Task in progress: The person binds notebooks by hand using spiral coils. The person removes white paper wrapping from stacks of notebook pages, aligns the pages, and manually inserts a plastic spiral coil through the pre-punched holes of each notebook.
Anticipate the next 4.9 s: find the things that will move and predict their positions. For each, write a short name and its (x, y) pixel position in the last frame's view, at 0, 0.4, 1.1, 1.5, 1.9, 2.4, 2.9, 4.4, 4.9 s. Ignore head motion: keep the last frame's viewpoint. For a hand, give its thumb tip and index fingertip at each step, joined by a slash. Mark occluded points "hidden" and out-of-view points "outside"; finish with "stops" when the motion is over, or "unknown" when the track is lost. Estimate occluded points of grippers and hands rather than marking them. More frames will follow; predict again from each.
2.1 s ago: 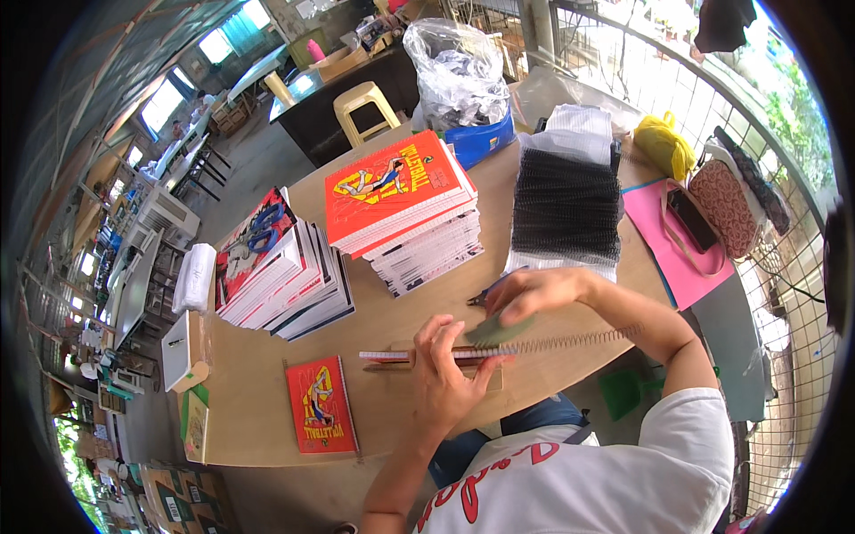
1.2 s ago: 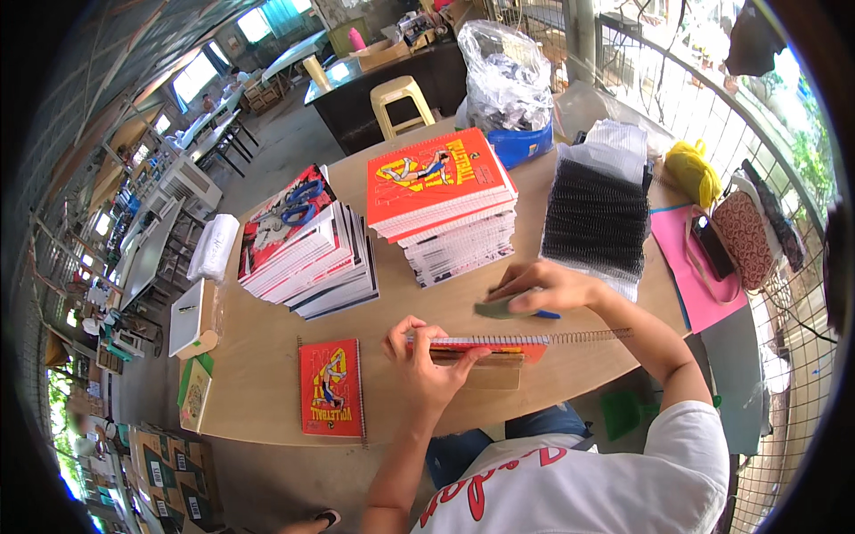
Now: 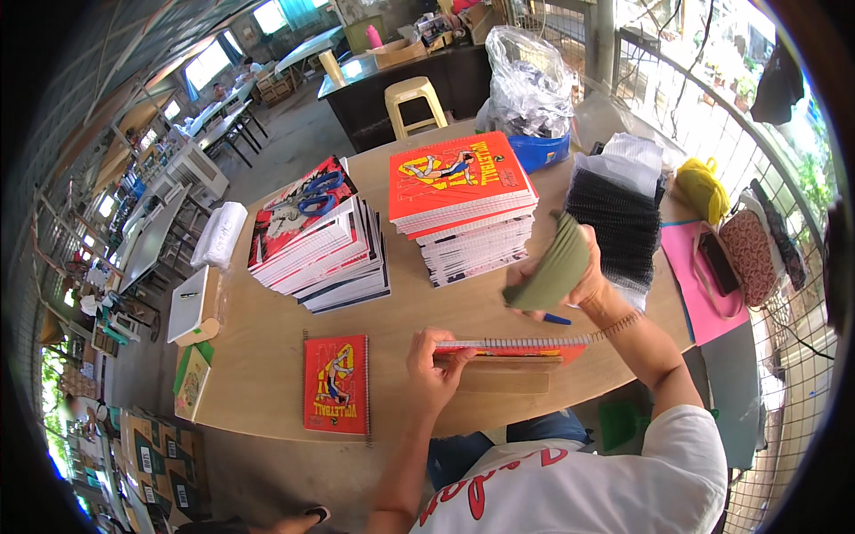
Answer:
orange volleyball notebook: (508, 351) (509, 350) (517, 352) (515, 353) (509, 349) (509, 351) (511, 350) (519, 346) (380, 321)
black spiral coil: (541, 342) (547, 342) (558, 341) (546, 341) (534, 339) (526, 344) (519, 344) (515, 346) hidden
olive green rubber pad: (552, 271) (507, 322) (534, 315) (505, 324) (486, 328) (482, 322) (475, 323) (455, 339) (455, 339)
blue-handled pliers: (550, 318) (550, 318) (550, 318) (550, 318) (550, 318) (550, 318) (550, 318) (478, 297) (468, 247)
left hand: (475, 348)/(450, 341) (477, 345)/(458, 334) (481, 349)/(464, 340) (468, 347)/(455, 342) (452, 344)/(443, 338) (454, 349)/(427, 328) (454, 351)/(427, 326) (461, 339)/(451, 333) (302, 354)/(302, 357)
right hand: (549, 257)/(512, 291) (547, 304)/(530, 313) (539, 301)/(524, 316) (514, 321)/(516, 320) (497, 332)/(495, 321) (485, 316)/(483, 321) (477, 331)/(471, 297) (486, 313)/(483, 278) (456, 299)/(449, 226)

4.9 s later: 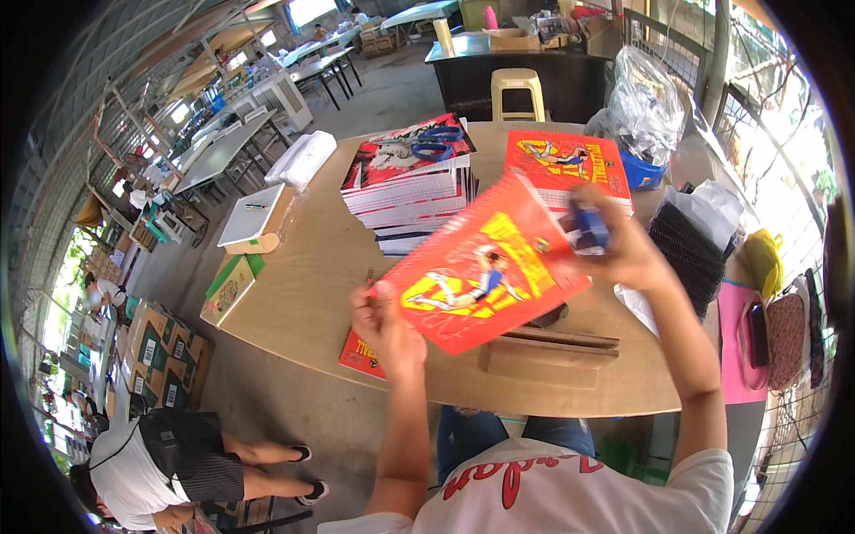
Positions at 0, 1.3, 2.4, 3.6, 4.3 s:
orange volleyball notebook: (478, 271) (384, 325) stops
orange volleyball notebook: (564, 160) (564, 160) (486, 295) (537, 325) (535, 329)
blue-handled pliers: (585, 227) (577, 284) (600, 286) stops
left hand: (382, 282)/(379, 286) (511, 180)/(497, 169) (452, 309)/(442, 293) (465, 337)/(429, 304) (584, 340)/(603, 313)
right hand: (557, 272)/(567, 206) (566, 304)/(579, 278) (550, 316)/(548, 299) (585, 341)/(591, 300) (669, 287)/(670, 272)

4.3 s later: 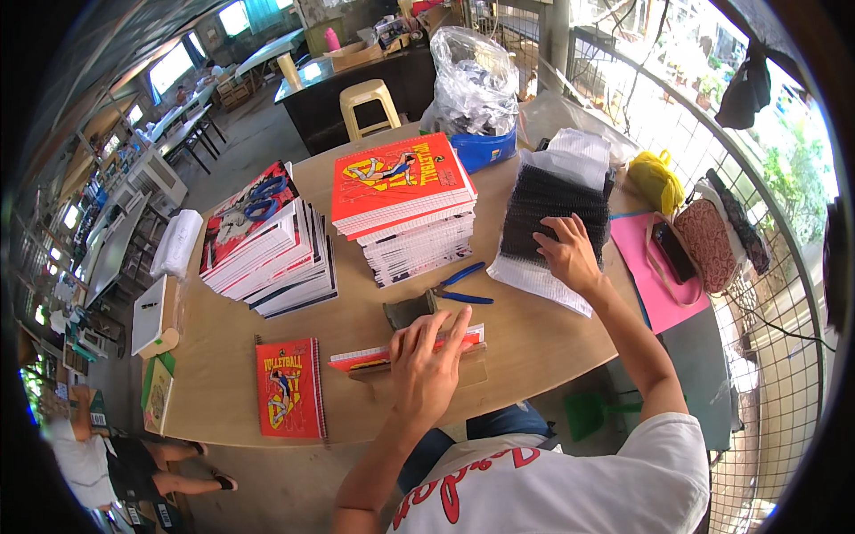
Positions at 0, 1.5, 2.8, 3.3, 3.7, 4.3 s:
black spiral coil: hidden (501, 320) (489, 343) (500, 337) (508, 343) (536, 362)
olive green rubber pad: (409, 311) (409, 311) (409, 311) (409, 311) (397, 320) (499, 344)
left hand: (460, 342)/(465, 311) (476, 337)/(469, 334) (470, 350)/(465, 345) (476, 353)/(472, 340) (489, 346)/(478, 340) (484, 370)/(456, 354)
right hand: (545, 249)/(540, 235) (496, 325)/(484, 319) (491, 352)/(487, 337) (472, 343)/(469, 292) (393, 335)/(404, 297) (534, 327)/(493, 334)

